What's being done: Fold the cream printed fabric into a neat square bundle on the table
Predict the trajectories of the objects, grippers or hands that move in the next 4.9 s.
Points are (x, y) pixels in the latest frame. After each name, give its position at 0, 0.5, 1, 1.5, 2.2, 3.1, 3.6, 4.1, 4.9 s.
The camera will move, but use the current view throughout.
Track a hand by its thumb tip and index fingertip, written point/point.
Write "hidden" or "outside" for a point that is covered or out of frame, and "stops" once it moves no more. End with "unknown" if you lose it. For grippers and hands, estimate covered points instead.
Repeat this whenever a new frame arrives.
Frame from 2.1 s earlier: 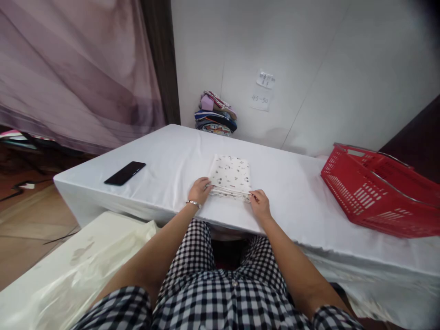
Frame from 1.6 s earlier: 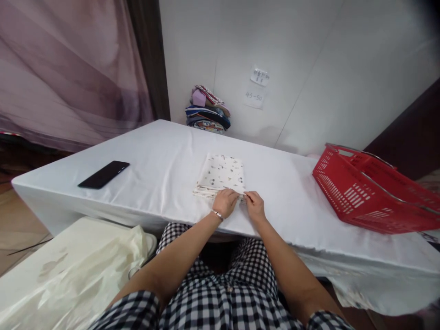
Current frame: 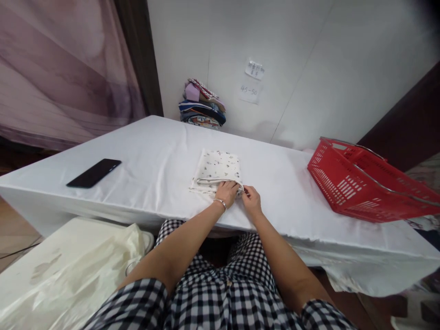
left hand: (237, 191)/(241, 188) (236, 190)/(239, 190) (234, 191)/(236, 188) (235, 191)/(236, 190) (210, 188)/(210, 180) (192, 183)/(199, 181) (193, 190)/(202, 187) (207, 191)/(211, 184) (196, 179)/(193, 182)
right hand: (244, 192)/(240, 187) (243, 192)/(240, 187) (241, 195)/(239, 189) (238, 194)/(239, 187) (237, 194)/(238, 185) (237, 195)/(238, 186) (239, 195)/(237, 188) (241, 195)/(238, 189) (231, 200)/(227, 189)

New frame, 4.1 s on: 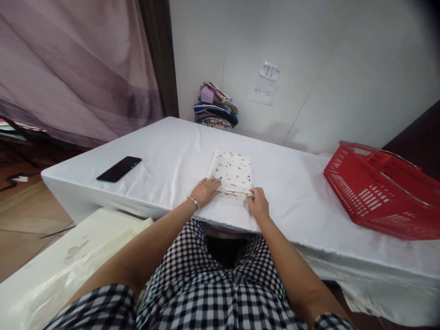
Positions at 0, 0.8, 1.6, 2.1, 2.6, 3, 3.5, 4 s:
left hand: (219, 191)/(223, 185) (208, 179)/(205, 182) (216, 186)/(215, 180) (208, 186)/(211, 185) (204, 184)/(206, 185) (201, 185)/(202, 185) (224, 187)/(222, 178) (222, 187)/(221, 178)
right hand: (253, 197)/(249, 191) (242, 202)/(239, 190) (241, 203)/(236, 192) (241, 203)/(237, 192) (241, 203)/(237, 191) (242, 203)/(236, 192) (243, 204)/(236, 193) (216, 171)/(215, 165)

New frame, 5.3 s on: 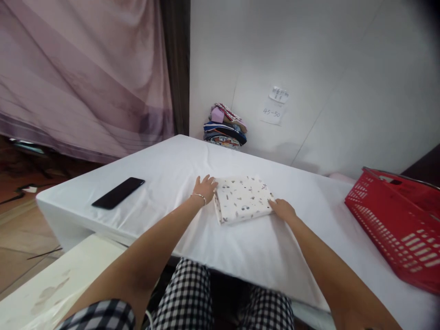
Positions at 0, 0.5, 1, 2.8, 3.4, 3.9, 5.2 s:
cream printed fabric: (243, 198) (244, 204) stops
left hand: (214, 193)/(220, 186) (217, 208)/(213, 199) (215, 209)/(210, 210) unknown
right hand: (270, 200)/(273, 205) (258, 217)/(258, 208) (240, 228)/(240, 213) (261, 214)/(257, 213) (263, 214)/(257, 213) (240, 196)/(243, 185) (270, 232)/(263, 219)

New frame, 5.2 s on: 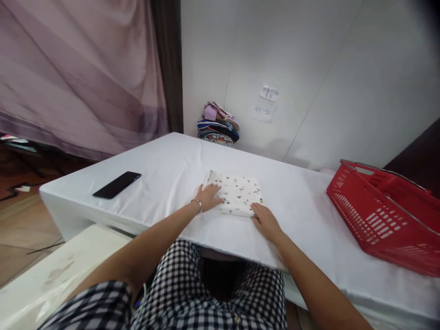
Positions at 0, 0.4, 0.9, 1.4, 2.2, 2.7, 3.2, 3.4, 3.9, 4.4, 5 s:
left hand: (223, 199)/(222, 188) (205, 210)/(214, 198) (204, 203)/(210, 192) (220, 163)/(215, 160) unknown
right hand: (255, 217)/(250, 206) (258, 211)/(248, 202) (270, 209)/(262, 197) (276, 175)/(280, 169) (260, 197)/(268, 191) (270, 208)/(270, 204) (260, 216)/(258, 212) (259, 216)/(256, 214) (258, 215)/(255, 213) (260, 215)/(255, 215) (256, 217)/(253, 216)

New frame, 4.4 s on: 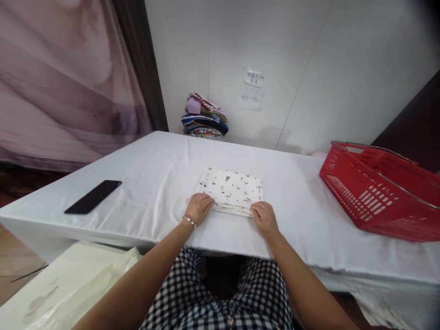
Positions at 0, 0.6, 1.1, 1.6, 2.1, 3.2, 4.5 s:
left hand: (213, 202)/(215, 203) (212, 203)/(212, 202) (197, 204)/(199, 196) (193, 203)/(196, 197) (195, 194)/(192, 201) (198, 199)/(194, 199) (198, 204)/(208, 199)
right hand: (254, 209)/(250, 210) (251, 212)/(248, 211) (251, 214)/(249, 208) (255, 213)/(252, 208) (262, 207)/(260, 205) (261, 206)/(264, 200) (259, 215)/(253, 206)

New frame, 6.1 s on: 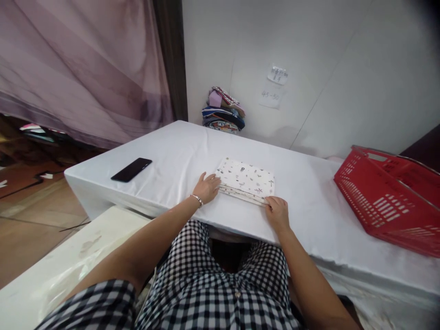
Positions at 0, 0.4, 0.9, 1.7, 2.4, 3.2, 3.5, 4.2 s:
left hand: (216, 188)/(222, 183) (222, 188)/(226, 182) (234, 189)/(237, 187) (236, 189)/(237, 189) (243, 188)/(244, 190) (242, 191)/(243, 193) stops
right hand: (269, 205)/(264, 200) (268, 205)/(263, 199) (256, 196)/(253, 194) (259, 196)/(254, 196) (259, 194)/(255, 195) (257, 197)/(254, 193) (255, 197)/(252, 193) (261, 197)/(257, 193)

